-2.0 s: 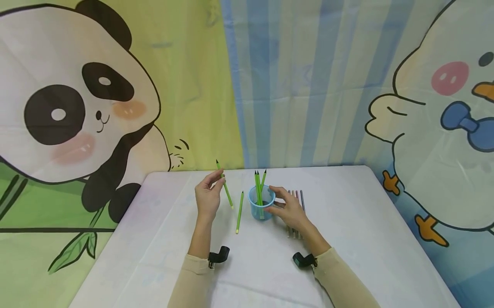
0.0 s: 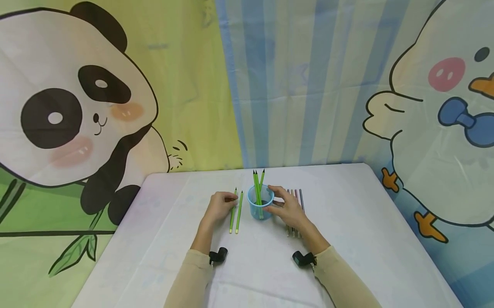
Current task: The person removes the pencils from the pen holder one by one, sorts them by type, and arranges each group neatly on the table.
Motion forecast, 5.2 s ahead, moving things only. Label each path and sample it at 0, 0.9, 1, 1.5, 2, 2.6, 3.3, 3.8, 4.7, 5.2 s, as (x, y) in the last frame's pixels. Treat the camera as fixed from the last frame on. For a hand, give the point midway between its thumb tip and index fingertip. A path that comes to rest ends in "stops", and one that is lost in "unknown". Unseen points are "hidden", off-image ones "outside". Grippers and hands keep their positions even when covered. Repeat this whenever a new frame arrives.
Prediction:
left hand: (235, 201) (236, 203) (236, 203) (236, 201) (241, 191) (248, 184) (255, 184) (255, 185) (250, 183) (248, 177)

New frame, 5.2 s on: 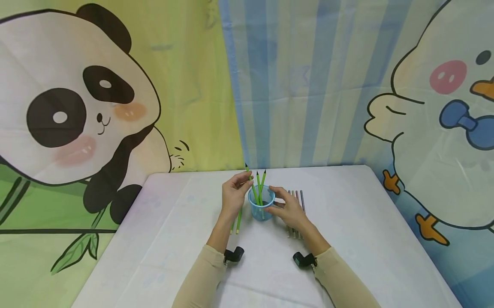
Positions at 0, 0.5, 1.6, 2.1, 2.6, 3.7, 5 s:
green pencil: (252, 187) (247, 182) (216, 186) (218, 192) (219, 195) (228, 209) (231, 212)
left hand: (250, 178) (242, 173) (209, 176) (214, 180) (217, 184) (230, 198) (234, 201)

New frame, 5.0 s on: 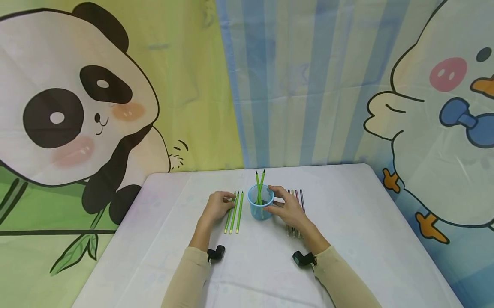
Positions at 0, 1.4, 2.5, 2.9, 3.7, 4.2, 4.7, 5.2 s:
left hand: (233, 201) (242, 184) (252, 182) (254, 183) (257, 184) (257, 185) (253, 183) (251, 181)

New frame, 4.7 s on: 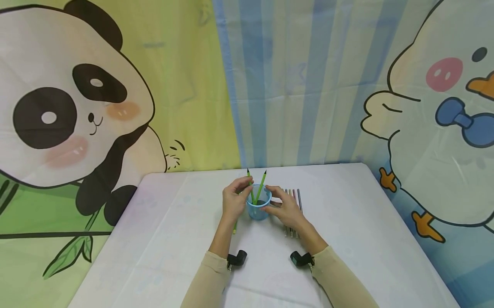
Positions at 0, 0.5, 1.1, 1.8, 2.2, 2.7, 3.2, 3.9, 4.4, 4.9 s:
green pencil: (252, 192) (251, 189) (248, 186) (246, 183) (238, 179) (219, 177) (206, 178) (210, 182) (212, 183) (213, 189)
left hand: (250, 183) (248, 181) (244, 177) (241, 175) (231, 172) (213, 170) (200, 170) (205, 172) (208, 175) (210, 180)

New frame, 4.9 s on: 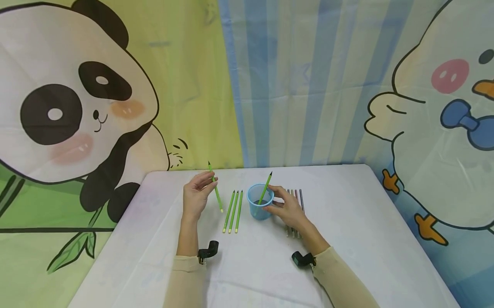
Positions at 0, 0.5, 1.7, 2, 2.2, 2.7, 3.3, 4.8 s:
green pencil: (215, 187) (217, 198) (221, 207) (222, 208) (223, 210) stops
left hand: (213, 179) (218, 190) (223, 200) (224, 200) (225, 202) (226, 204) (225, 198) (264, 185)

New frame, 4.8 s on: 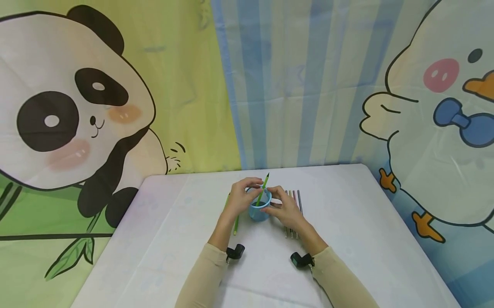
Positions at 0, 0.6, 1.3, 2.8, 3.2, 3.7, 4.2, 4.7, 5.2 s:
green pencil: (262, 192) (262, 192) (261, 192) (246, 173) (229, 172) (218, 188) (214, 203) (217, 209) (219, 211)
left hand: (261, 187) (264, 185) (265, 186) (242, 163) (224, 162) (215, 175) (215, 190) (219, 196) (221, 199)

